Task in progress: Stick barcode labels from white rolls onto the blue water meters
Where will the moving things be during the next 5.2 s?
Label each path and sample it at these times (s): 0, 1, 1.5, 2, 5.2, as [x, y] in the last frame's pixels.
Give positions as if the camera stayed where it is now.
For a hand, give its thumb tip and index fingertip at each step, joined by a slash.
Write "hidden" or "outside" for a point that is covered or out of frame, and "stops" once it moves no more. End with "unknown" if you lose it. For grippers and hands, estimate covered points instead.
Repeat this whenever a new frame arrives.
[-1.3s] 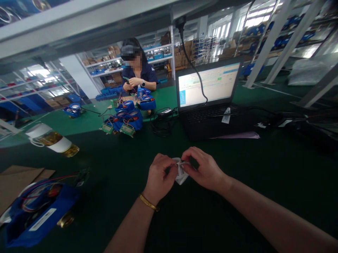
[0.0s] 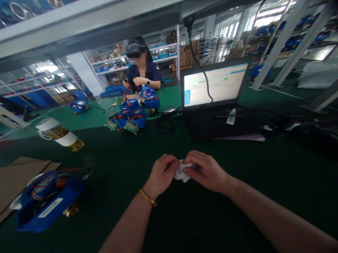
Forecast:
small white barcode label roll: [179, 171] [105, 161] outside hidden outside
left hand: [177, 163]/[179, 170] [88, 178]/[95, 173] outside unknown

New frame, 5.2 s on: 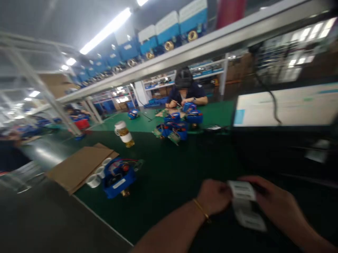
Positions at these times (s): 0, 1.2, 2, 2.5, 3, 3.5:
curled white barcode label strip: [246, 202] [244, 198] [236, 193] [235, 192] [232, 187] [232, 188]
left hand: [233, 193]/[235, 201] [231, 185]/[237, 189] [230, 182]/[233, 181] [226, 181]/[229, 181] [219, 176]/[224, 176] [221, 173]/[226, 181]
right hand: [243, 186]/[238, 182] [244, 180]/[240, 179] [240, 184]/[238, 182] [244, 178]/[244, 185] [243, 184]/[239, 186] [244, 179]/[237, 182]

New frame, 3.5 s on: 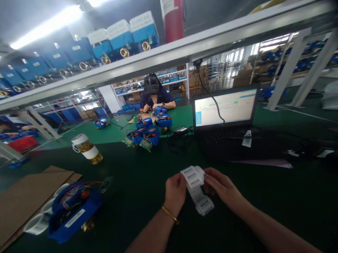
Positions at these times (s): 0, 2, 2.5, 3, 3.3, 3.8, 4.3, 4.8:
curled white barcode label strip: [196, 187] hidden hidden [208, 194] [205, 195] [204, 194] [204, 195] [203, 191]

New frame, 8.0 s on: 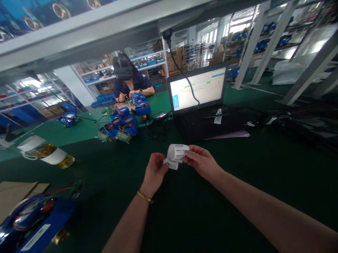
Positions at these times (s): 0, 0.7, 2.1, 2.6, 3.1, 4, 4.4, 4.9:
curled white barcode label strip: [176, 155] [177, 154] [180, 154] [166, 164] [182, 154] [182, 155] [174, 164] [168, 165]
left hand: [169, 164]/[164, 157] [172, 164]/[172, 163] [178, 171]/[177, 168] [167, 161]/[163, 154] [179, 171]/[178, 169] [176, 168]/[176, 166] [169, 163]/[168, 161] [165, 160]/[163, 157]
right hand: [185, 152]/[183, 153] [182, 154]/[182, 155] [185, 152]/[186, 149] [173, 178]/[171, 174] [186, 151]/[187, 149] [187, 150]/[186, 151] [179, 160]/[177, 163] [175, 171]/[172, 168]

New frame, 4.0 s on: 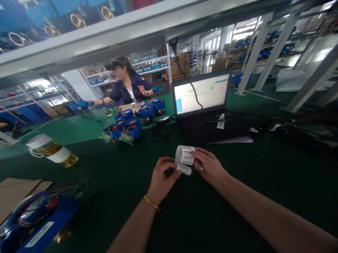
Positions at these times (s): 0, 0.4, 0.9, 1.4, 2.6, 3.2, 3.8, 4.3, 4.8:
curled white barcode label strip: [185, 158] [176, 167] [171, 168] [179, 164] [174, 168] [177, 163] [183, 175] [185, 180] [185, 182]
narrow white label strip piece: hidden hidden hidden hidden hidden hidden [173, 182] [177, 194] [183, 198]
left hand: [179, 171]/[179, 169] [172, 165]/[171, 163] [168, 162]/[166, 159] [169, 161]/[170, 163] [169, 163]/[162, 163] [168, 162]/[159, 165] [177, 172]/[173, 168] [179, 176]/[178, 182] [179, 178]/[178, 185]
right hand: [190, 154]/[189, 154] [182, 163]/[180, 166] [177, 174]/[175, 171] [184, 164]/[183, 163] [178, 172]/[176, 170] [184, 164]/[181, 166] [184, 168]/[183, 173] [184, 174]/[185, 178] [184, 177]/[186, 182]

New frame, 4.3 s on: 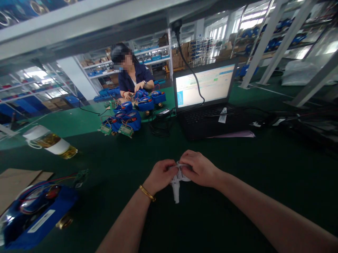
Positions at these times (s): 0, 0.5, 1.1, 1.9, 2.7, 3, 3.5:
curled white barcode label strip: [184, 172] [184, 174] [183, 172] [183, 167] [188, 162] [184, 155] [178, 156]
narrow white label strip piece: [176, 186] [182, 190] [182, 190] [180, 185] [177, 185] [179, 184] [193, 185]
left hand: [178, 169]/[177, 174] [179, 171]/[177, 177] [179, 170]/[178, 176] [178, 168]/[179, 171] [176, 173]/[177, 171] [179, 170]/[176, 164] [178, 163]/[171, 155]
right hand: [183, 167]/[184, 171] [183, 169]/[185, 174] [182, 167]/[186, 175] [183, 166]/[183, 168] [187, 162]/[187, 162] [185, 152]/[187, 152] [181, 155]/[180, 157]

